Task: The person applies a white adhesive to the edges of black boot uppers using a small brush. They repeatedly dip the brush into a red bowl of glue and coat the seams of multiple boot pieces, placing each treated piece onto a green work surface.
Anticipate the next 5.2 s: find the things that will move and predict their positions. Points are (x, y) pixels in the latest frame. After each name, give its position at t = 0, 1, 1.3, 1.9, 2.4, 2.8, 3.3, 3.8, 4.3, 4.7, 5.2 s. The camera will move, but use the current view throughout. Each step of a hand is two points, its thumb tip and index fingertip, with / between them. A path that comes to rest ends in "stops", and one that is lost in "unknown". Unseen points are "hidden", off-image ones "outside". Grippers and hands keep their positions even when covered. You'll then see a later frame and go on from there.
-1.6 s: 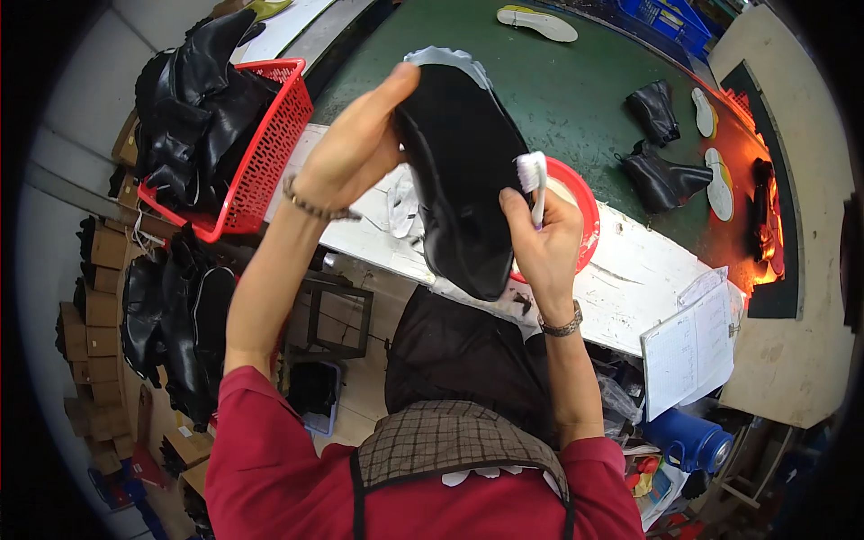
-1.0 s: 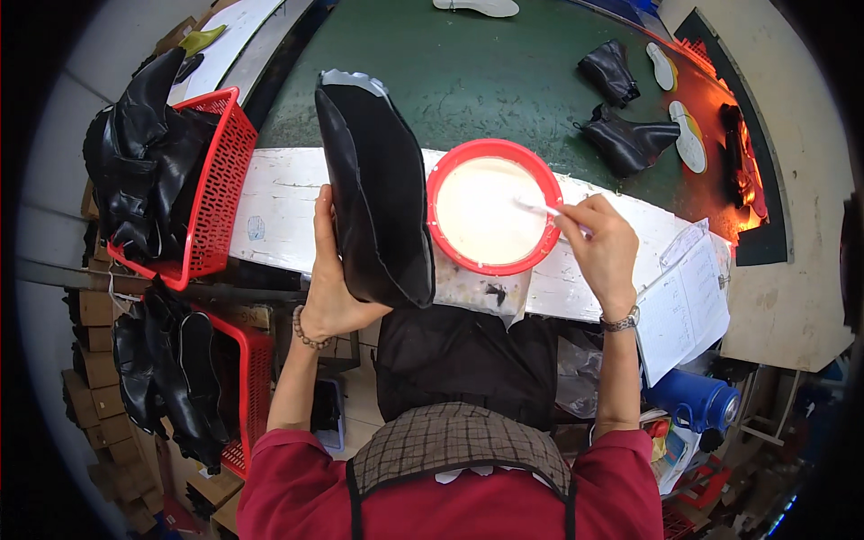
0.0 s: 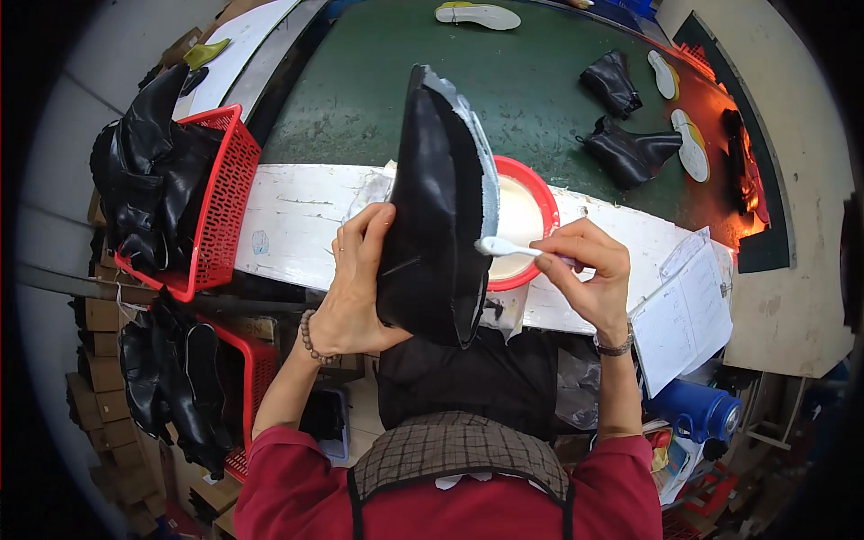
white and purple toothbrush: (524, 251) (538, 234) (535, 212) (500, 228) (456, 219) (472, 210) (601, 202) (600, 202) (596, 198) stops
black leather boot upper: (437, 209) (368, 184) (361, 244) (377, 260) (428, 298) (431, 288) (395, 118) (388, 94) stops
black leather boot upper: (149, 119) (149, 119) (149, 119) (149, 119) (149, 119) (149, 119) (149, 119) (149, 119) (149, 119) (147, 109) (181, 103)
left hand: (418, 317)/(384, 206) (367, 270)/(347, 177) (291, 306)/(351, 256) (281, 312)/(354, 270) (325, 337)/(407, 310) (339, 332)/(415, 298) (405, 156)/(387, 105) (336, 93)/(332, 67) (166, 153)/(138, 142) (157, 124)/(154, 117) (157, 137)/(150, 113)
right hand: (543, 252)/(540, 237) (548, 234)/(553, 231) (551, 228)/(552, 218) (520, 232)/(521, 217) (481, 216)/(477, 203) (496, 205)/(490, 191) (595, 214)/(588, 217) (588, 216)/(591, 227) (583, 209)/(592, 228) (582, 208)/(586, 228) (595, 204)/(585, 224)

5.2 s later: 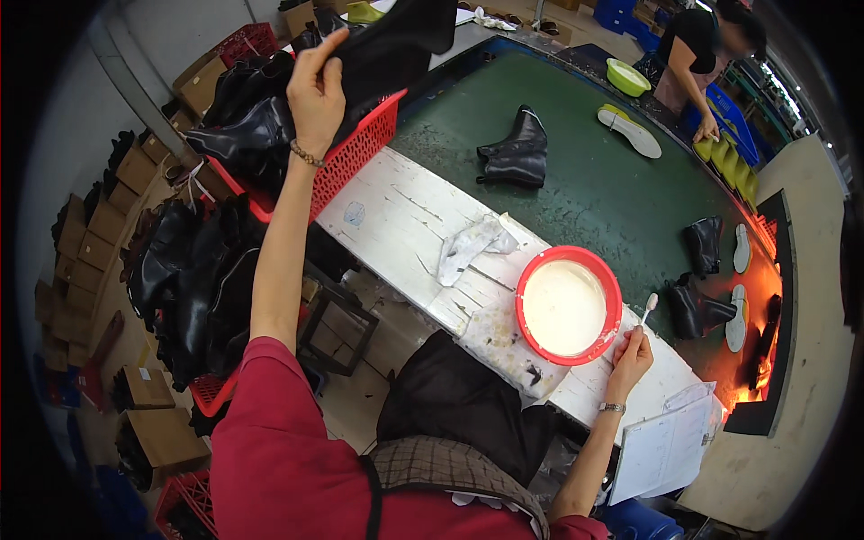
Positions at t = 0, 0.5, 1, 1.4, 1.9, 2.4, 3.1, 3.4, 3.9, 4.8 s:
white and purple toothbrush: (644, 319) (657, 331) (602, 340) (614, 331) (584, 327) (598, 332) (606, 339) (574, 318) (608, 297) (602, 330)
black leather boot upper: (385, 51) (411, 190) (412, 201) (464, 306) (498, 322) (475, 235) (464, 229) (522, 244) (552, 263) (496, 240)
left hand: (335, 60)/(344, 35) (375, 174)/(390, 167) (418, 198)/(408, 154) (464, 287)/(466, 279) (497, 297)/(506, 275) (477, 229)/(465, 190) (396, 262)/(426, 213) (447, 280)/(473, 229) (480, 299)/(481, 238) (415, 245)/(438, 232)
right hand: (641, 327)/(625, 340) (653, 338)/(638, 341) (607, 349)/(611, 343) (616, 347)/(623, 336) (590, 339)/(598, 326) (608, 341)/(610, 334) (611, 352)/(615, 348) (578, 329)/(585, 319) (610, 314)/(621, 304) (613, 334)/(616, 334)

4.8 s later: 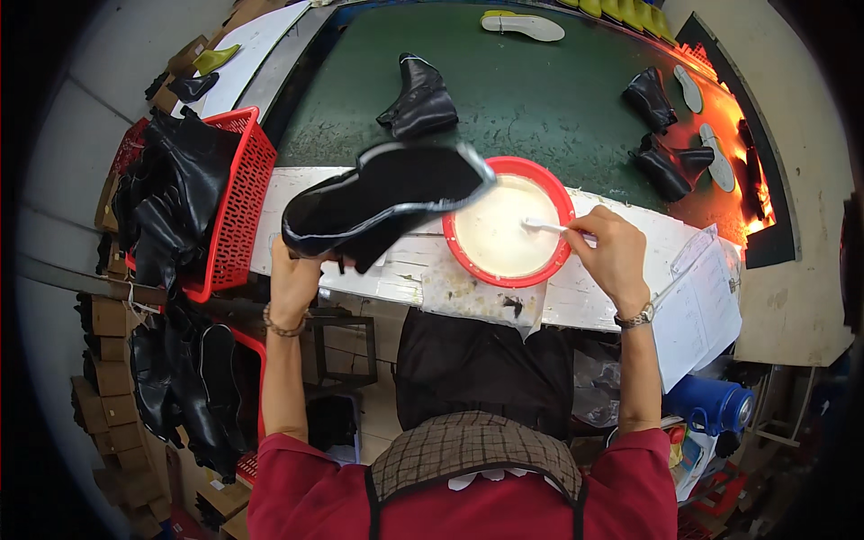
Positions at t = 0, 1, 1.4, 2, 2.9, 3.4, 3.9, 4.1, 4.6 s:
white and purple toothbrush: (556, 228) (528, 227) (522, 232) (509, 229) (519, 212) (486, 224) (565, 162) (598, 199) (603, 200)
black leather boot upper: (385, 202) (414, 259) (443, 287) (466, 287) (461, 280) (463, 289) (411, 202) (385, 102) (429, 11)
left hand: (324, 249)/(337, 225) (343, 280)/(353, 247) (375, 289)/(388, 261) (393, 298)/(420, 265) (386, 305)/(418, 278) (384, 314)/(417, 283) (358, 259)/(379, 234) (355, 173)/(364, 172) (428, 34)/(427, 37)
right hand: (571, 227)/(574, 225) (548, 227)/(550, 214) (545, 236)/(543, 222) (535, 232)/(535, 220) (537, 216)/(538, 198) (517, 222)/(517, 208) (578, 175)/(573, 169) (599, 202)/(591, 213) (591, 215)/(590, 227)

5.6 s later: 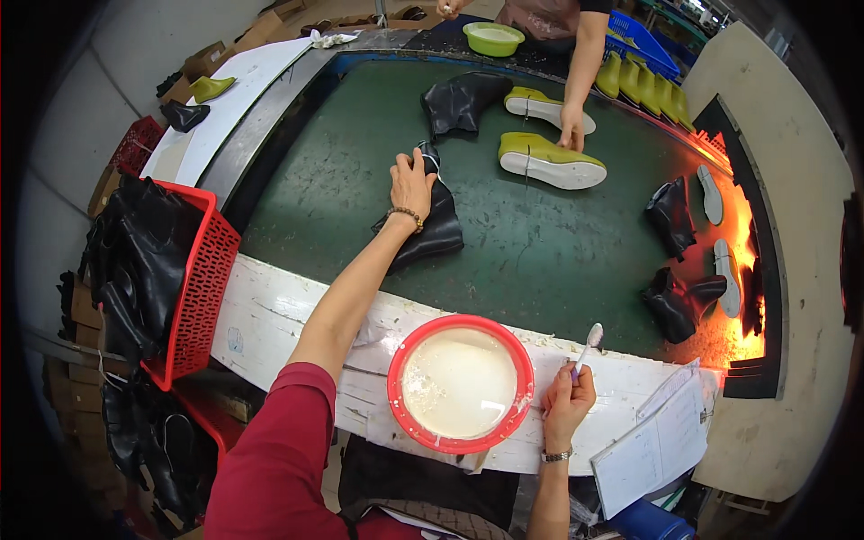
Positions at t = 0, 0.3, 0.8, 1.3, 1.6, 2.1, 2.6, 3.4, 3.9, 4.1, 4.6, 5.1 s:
white and purple toothbrush: (585, 352) (581, 349) (579, 341) (584, 338) (587, 342) (584, 349) (590, 340) (590, 334) (613, 335) (547, 324) (394, 360) (578, 369)
black leather boot upper: (429, 216) (430, 215) (425, 215) (435, 218) (435, 218) (440, 208) (420, 257) stops
black leather boot upper: (128, 313) (128, 313) (128, 313) (128, 313) (128, 313) (128, 313) (128, 313) (120, 322) (111, 376) (240, 441) (240, 362) (297, 337)
left hand: (434, 175)/(417, 149) (431, 176)/(431, 152) (429, 181)/(436, 167) (311, 334)/(293, 308) (388, 224)/(379, 208) (451, 167)/(430, 146) (395, 187)/(392, 156) (146, 298)/(106, 285) (154, 410)/(89, 375) (231, 491)/(186, 406) (270, 410)/(272, 375) (255, 367)/(244, 335)
right hand: (564, 368)/(563, 373) (562, 365)/(560, 369) (561, 359)/(558, 365) (564, 356)/(561, 362) (568, 359)/(564, 366) (566, 364)/(562, 372) (571, 358)/(567, 368) (576, 345)/(571, 355) (594, 349)/(588, 358) (510, 364)/(513, 342) (372, 401)/(370, 379) (590, 378)/(575, 381)

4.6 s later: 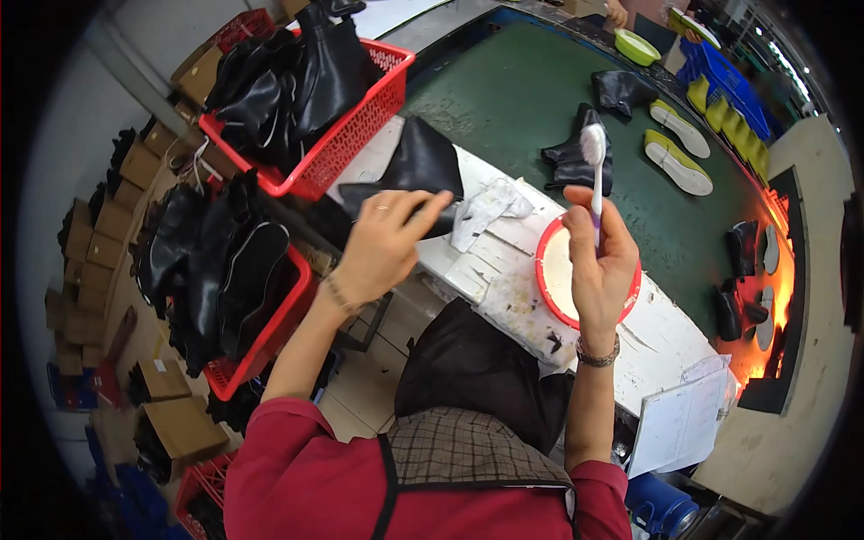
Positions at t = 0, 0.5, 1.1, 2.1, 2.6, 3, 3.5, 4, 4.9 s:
white and purple toothbrush: (597, 189) (649, 312) (640, 324) stops
black leather boot upper: (412, 175) (432, 199) (462, 181) (454, 197) (452, 196) (452, 197) (439, 155) (443, 165) (482, 305)
left hand: (405, 240)/(444, 195) (369, 218)/(374, 183) (451, 197)/(457, 167) (415, 175)/(433, 134) (416, 164)/(427, 146) (420, 162)/(427, 145) (379, 140)/(372, 120) (447, 178)/(413, 138) (448, 331)/(465, 303)
right hand: (575, 213)/(572, 200) (660, 318)/(644, 321) (449, 213)/(467, 187) (469, 175)/(465, 177) (466, 171)/(463, 176) (468, 169)/(466, 174) (553, 197)/(548, 195) (637, 338)/(651, 331) (528, 271)/(550, 269)

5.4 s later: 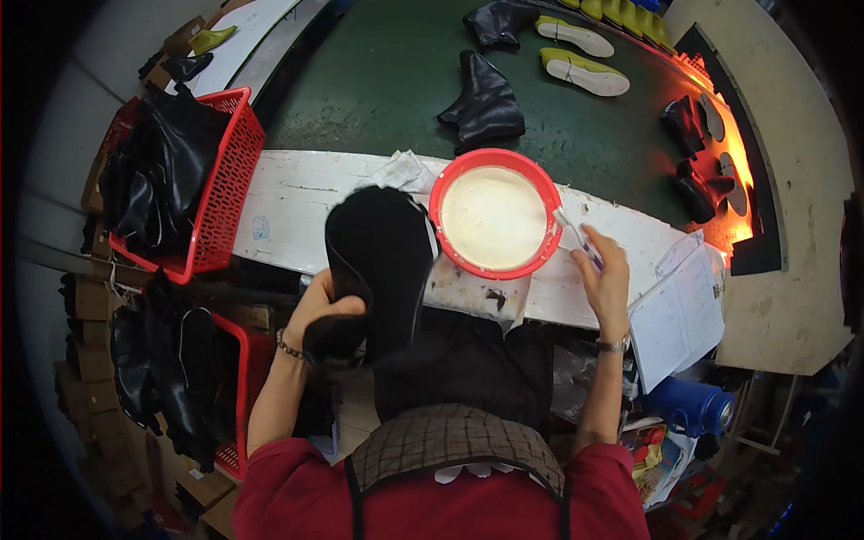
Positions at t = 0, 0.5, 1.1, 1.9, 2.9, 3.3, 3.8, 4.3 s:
white and purple toothbrush: (581, 239) (544, 226) (535, 225) (545, 221) (530, 226) (511, 232) (500, 239) (530, 221)
black leather boot upper: (378, 277) (401, 267) (414, 272) (410, 232) (416, 190) (405, 153) (392, 127) (395, 173)
left hand: (365, 305)/(365, 289) (378, 252)/(391, 250) (396, 250)/(413, 241) (373, 230)/(397, 209) (407, 207)/(381, 155) (402, 176)/(353, 120) (382, 150)/(305, 114) (364, 148)/(331, 97)
right hand: (586, 246)/(592, 228) (558, 233)/(559, 219) (545, 234)/(549, 216) (559, 223)/(563, 218) (540, 232)/(542, 216) (522, 241)/(521, 224) (517, 249)/(520, 228) (546, 227)/(549, 224)

